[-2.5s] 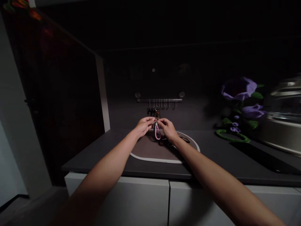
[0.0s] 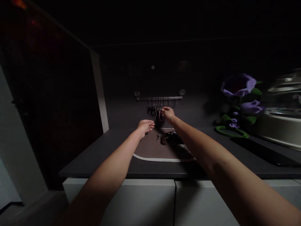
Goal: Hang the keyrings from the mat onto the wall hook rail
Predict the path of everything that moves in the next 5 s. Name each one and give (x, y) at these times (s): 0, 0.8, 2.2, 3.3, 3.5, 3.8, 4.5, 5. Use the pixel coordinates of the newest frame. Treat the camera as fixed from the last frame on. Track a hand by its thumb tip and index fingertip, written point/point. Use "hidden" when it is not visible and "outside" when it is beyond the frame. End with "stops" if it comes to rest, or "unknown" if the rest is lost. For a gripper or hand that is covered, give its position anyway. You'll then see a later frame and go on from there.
small ring of silver keys: (159, 137) (159, 137) (157, 130) (159, 128) (160, 128) (161, 127) (167, 129) (168, 117)
left hand: (152, 122)/(154, 122) (157, 130)/(158, 129) (157, 130)/(157, 129) (157, 126)/(156, 125) (156, 127)/(155, 124) (158, 128)/(158, 125) (162, 131)/(161, 131) (162, 131)/(162, 130)
right hand: (161, 109)/(162, 108) (164, 121)/(163, 118) (164, 131)/(162, 130) (161, 128)/(160, 127) (163, 126)/(161, 126) (163, 124)/(162, 125) (166, 123)/(166, 123) (167, 111)/(168, 112)

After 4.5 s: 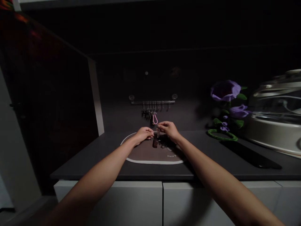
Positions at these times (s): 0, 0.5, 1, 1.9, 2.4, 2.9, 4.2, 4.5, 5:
small ring of silver keys: (159, 132) (160, 120) (158, 114) (157, 113) (158, 114) (158, 115) hidden hidden hidden
keyring with brown fob: (155, 143) (155, 143) (155, 143) (155, 143) (155, 143) (155, 143) (154, 140) (151, 137) (150, 131)
left hand: (154, 134)/(154, 133) (154, 134)/(154, 133) (152, 133)/(152, 133) (151, 132)/(151, 132) (151, 133)/(151, 132) (152, 134)/(152, 132) (153, 142)/(151, 144) (151, 138)/(150, 138) (149, 127)/(151, 126)
right hand: (157, 126)/(158, 126) (160, 115)/(161, 115) (158, 107)/(158, 107) (158, 108)/(157, 107) (158, 110)/(159, 110) (160, 111)/(160, 111) (162, 133)/(159, 132) stops

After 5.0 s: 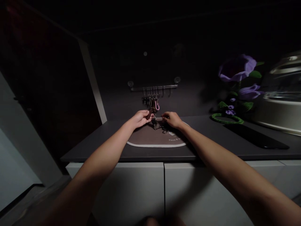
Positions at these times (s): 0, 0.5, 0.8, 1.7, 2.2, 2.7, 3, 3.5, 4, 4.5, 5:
keyring with brown fob: (151, 117) (151, 114) (152, 113) (159, 112) (162, 114) (162, 106) (163, 100) (161, 102) (160, 102) (160, 102) (160, 106)
left hand: (150, 113)/(152, 112) (147, 109)/(151, 108) (148, 109)/(152, 108) (151, 112)/(152, 111) (160, 122)/(160, 120) (155, 118)/(155, 116) (153, 117)/(154, 116) stops
right hand: (163, 118)/(161, 117) (159, 113)/(158, 111) (157, 116)/(157, 114) (166, 106)/(165, 107) (166, 104)/(165, 106) (162, 94)/(162, 98) (164, 88)/(163, 93) (163, 91)/(162, 95) unknown

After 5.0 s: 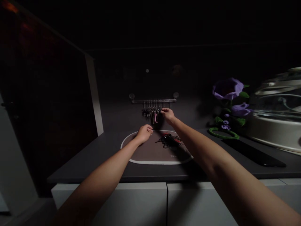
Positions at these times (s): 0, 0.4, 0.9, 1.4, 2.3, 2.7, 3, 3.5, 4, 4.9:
keyring with black fob: hidden (163, 140) (163, 140) (163, 140) (160, 139) (157, 134) stops
left hand: (152, 131)/(152, 130) (154, 132)/(154, 130) (158, 132)/(158, 131) (162, 136)/(161, 136) (157, 135)/(158, 137) (153, 130)/(154, 131) (151, 127)/(152, 128) (152, 128)/(152, 127) (153, 130)/(153, 127) (152, 128)/(153, 125)
right hand: (160, 111)/(160, 109) (162, 115)/(162, 110) (164, 119)/(163, 114) (168, 124)/(167, 121) (167, 131)/(164, 129) (166, 131)/(163, 129) (165, 132)/(162, 130) (161, 135)/(161, 133) (159, 137)/(161, 134) (162, 134)/(161, 134)

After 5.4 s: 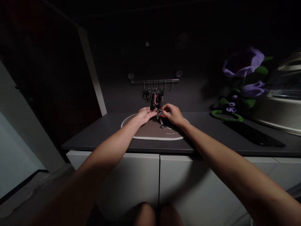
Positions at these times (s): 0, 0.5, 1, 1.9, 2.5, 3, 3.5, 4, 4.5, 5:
keyring with black fob: (157, 112) (159, 114) (163, 110) (164, 94) stops
left hand: (151, 110)/(151, 106) (155, 112)/(155, 110) (160, 113)/(159, 114) (158, 110)/(158, 113) (157, 110)/(158, 113) (157, 111)/(157, 113) (160, 113)/(161, 114) (164, 121)/(168, 118) (164, 122)/(168, 120) (162, 116)/(165, 116)
right hand: (163, 111)/(162, 110) (164, 107)/(163, 107) (166, 102)/(166, 102) (165, 84)/(165, 86) (166, 87)/(166, 87) (166, 90)/(166, 89) unknown

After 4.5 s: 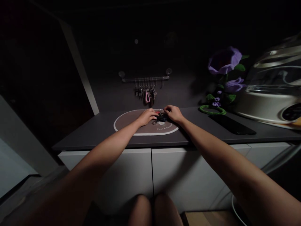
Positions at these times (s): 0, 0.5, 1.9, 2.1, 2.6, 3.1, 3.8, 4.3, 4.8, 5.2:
keyring with red and black remote and strap: (161, 116) (159, 115) (153, 108) (153, 108) (153, 108) (158, 112) (156, 114) (155, 112) (157, 112) (161, 98)
left hand: (156, 118)/(160, 116) (154, 113)/(157, 112) (150, 106)/(151, 107) (151, 106)/(152, 106) (150, 106)/(152, 106) (154, 107)/(155, 111) (154, 106)/(156, 108) (153, 103)/(153, 104) (154, 102)/(154, 102) (149, 102)/(151, 104)
right hand: (166, 111)/(163, 110) (166, 110)/(164, 109) (157, 114)/(156, 112) (157, 113)/(156, 111) (157, 111)/(157, 110) (161, 106)/(161, 107) (158, 109)/(158, 106) (158, 108)/(156, 106) (158, 102)/(158, 104) (161, 86)/(161, 89)

